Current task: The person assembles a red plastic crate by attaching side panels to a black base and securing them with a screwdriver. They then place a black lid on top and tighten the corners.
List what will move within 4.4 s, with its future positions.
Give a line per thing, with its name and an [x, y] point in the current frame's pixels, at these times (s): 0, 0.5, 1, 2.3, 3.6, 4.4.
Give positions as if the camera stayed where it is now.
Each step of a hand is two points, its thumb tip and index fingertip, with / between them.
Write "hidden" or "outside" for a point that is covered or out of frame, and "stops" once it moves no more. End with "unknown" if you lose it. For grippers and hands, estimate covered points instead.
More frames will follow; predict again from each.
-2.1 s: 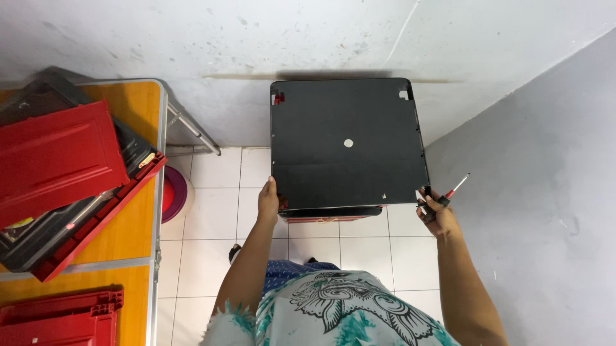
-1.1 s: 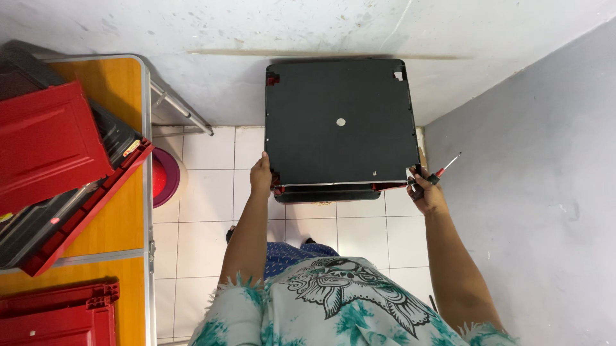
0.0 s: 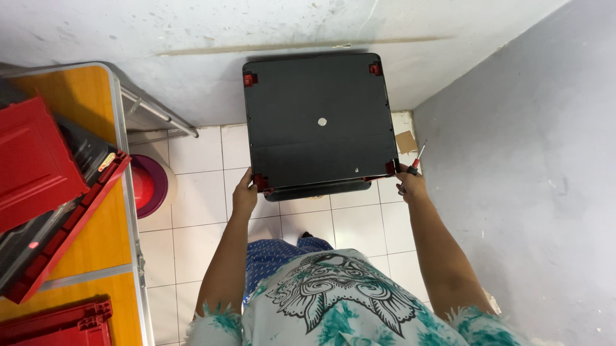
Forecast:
red and black screwdriver: [414, 166] [399, 170] [385, 184] [387, 182] [405, 82] [405, 72]
left hand: [254, 186]/[249, 167] [255, 184]/[248, 165] [251, 184]/[245, 165] [254, 188]/[248, 168] [363, 139]/[341, 107] [361, 140]/[339, 108]
right hand: [397, 175]/[398, 165] [390, 179]/[400, 160] [389, 195]/[399, 164] [391, 195]/[399, 169] [402, 87]/[405, 80] [400, 76]/[405, 67]

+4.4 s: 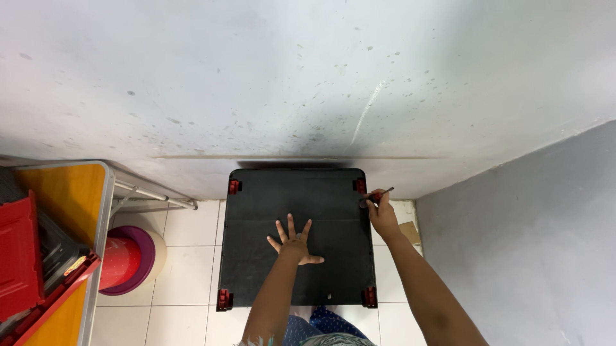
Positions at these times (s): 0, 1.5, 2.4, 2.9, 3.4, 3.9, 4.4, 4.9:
red and black screwdriver: [374, 196] [367, 282] [316, 267] [209, 271] [223, 265] [202, 178] [217, 195] [336, 275]
left hand: [323, 262]/[308, 220] [267, 295]/[250, 260] [243, 289]/[214, 261] [246, 295]/[220, 264] [242, 295]/[214, 264] [241, 280]/[219, 241] [242, 277]/[221, 238] [250, 284]/[225, 247]
right hand: [369, 200]/[375, 191] [364, 279]/[365, 276] [314, 268]/[314, 262] [208, 270]/[207, 265] [221, 264]/[221, 264] [200, 179]/[199, 176] [216, 194]/[218, 193] [330, 279]/[336, 260]

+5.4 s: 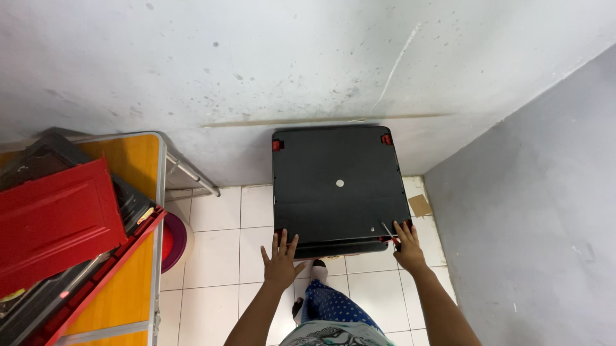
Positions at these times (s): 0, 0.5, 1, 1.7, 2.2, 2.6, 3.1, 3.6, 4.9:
red and black screwdriver: [394, 239] [398, 236] [412, 304] [420, 323] [375, 321] [315, 312] [261, 280] [215, 218] [124, 309]
left hand: [308, 264]/[296, 236] [293, 268]/[299, 232] [316, 308]/[305, 278] [333, 340]/[327, 305] [292, 342]/[286, 308] [234, 345]/[228, 313] [190, 330]/[201, 300] [183, 262]/[176, 239] outside
right hand: [397, 251]/[393, 219] [398, 252]/[395, 217] [414, 313]/[409, 288] [429, 330]/[417, 311] [378, 324]/[370, 314] [317, 321]/[312, 306] [262, 293]/[262, 278] [214, 229]/[215, 220] [120, 329]/[117, 309]

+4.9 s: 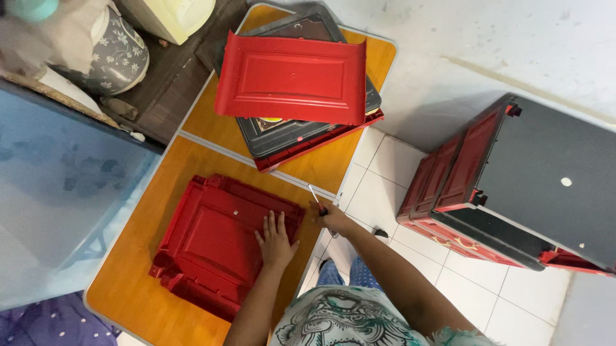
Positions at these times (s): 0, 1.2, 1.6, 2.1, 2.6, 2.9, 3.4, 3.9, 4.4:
red and black screwdriver: [321, 208] [404, 150] [420, 140] [420, 138] [474, 135] [543, 162] [611, 230] outside outside
red side panel with sticker: [226, 245] [296, 120] [347, 90] [343, 83] [418, 92] [482, 127] [552, 175] [557, 172] [557, 165]
red side panel: [255, 197] [355, 74] [404, 78] [397, 91] [352, 111] stops
left hand: [297, 242]/[280, 213] [368, 156]/[376, 137] [385, 134]/[389, 111] [383, 111]/[393, 95] [444, 149]/[451, 143] [471, 196]/[491, 196] [476, 154]/[468, 149] [485, 159]/[484, 152] [473, 172]/[478, 156]
right hand: [315, 221]/[312, 203] [394, 146]/[389, 141] [412, 131]/[405, 130] [410, 132]/[408, 129] [476, 124]/[462, 116] [521, 157]/[505, 149] [587, 224]/[567, 211] [594, 223]/[571, 211] [603, 214]/[595, 203]

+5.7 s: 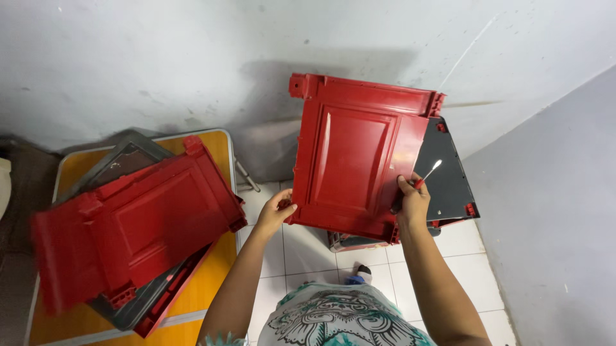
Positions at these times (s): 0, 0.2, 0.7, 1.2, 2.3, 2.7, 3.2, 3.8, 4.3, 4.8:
red and black screwdriver: [420, 183] [427, 173] [456, 129] [423, 122] [410, 118] [400, 115] [394, 116] [374, 119] [368, 123] [367, 126]
red side panel with sticker: [358, 159] [361, 152] [391, 138] [402, 139] [381, 154] [375, 154] [374, 153] [366, 155] [360, 157] [359, 159]
left hand: [296, 206]/[296, 191] [289, 192]/[278, 173] [350, 172]/[328, 147] [370, 177]/[364, 159] [381, 221]/[373, 189] [378, 223]/[368, 191] [377, 223]/[367, 192] [370, 224]/[351, 187] stops
right hand: [402, 176]/[404, 172] [407, 169]/[410, 163] [438, 128]/[441, 123] [414, 126]/[410, 120] [397, 124]/[393, 112] [388, 123]/[384, 112] [382, 124]/[380, 119] [365, 132]/[374, 99] [366, 137]/[367, 106] [365, 139]/[367, 108]

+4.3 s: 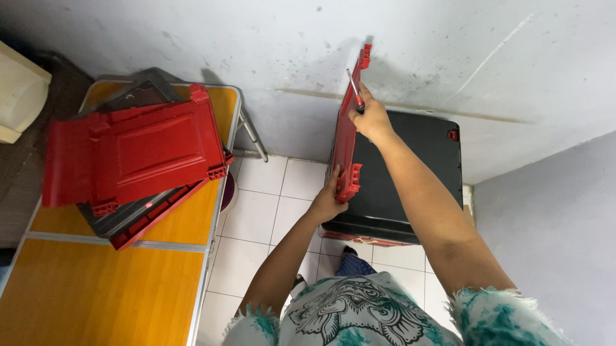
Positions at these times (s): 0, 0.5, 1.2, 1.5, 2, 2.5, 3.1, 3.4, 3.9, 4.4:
red and black screwdriver: [358, 99] [357, 102] [351, 104] [368, 118] [399, 124] [385, 85] [361, 107] [397, 132] [407, 148] [377, 33]
red side panel with sticker: [346, 135] [346, 137] [344, 138] [344, 136] [348, 130] [352, 121] [353, 111] [350, 131] [355, 129] [352, 122]
left hand: [346, 204]/[336, 164] [344, 204]/[334, 166] [345, 205]/[334, 168] [325, 178]/[325, 156] [371, 94]/[348, 69] [358, 100]/[351, 78] [356, 103]/[349, 79] [354, 107]/[350, 81] [379, 120]/[359, 85] [374, 182]/[365, 182]
right hand: [353, 113]/[361, 81] [352, 115]/[361, 83] [341, 111]/[352, 80] [364, 109]/[358, 110] [396, 123]/[395, 122] [383, 83]/[382, 83] [363, 105]/[359, 105] [398, 127]/[390, 130] [402, 146]/[419, 126] [358, 48]/[371, 32]

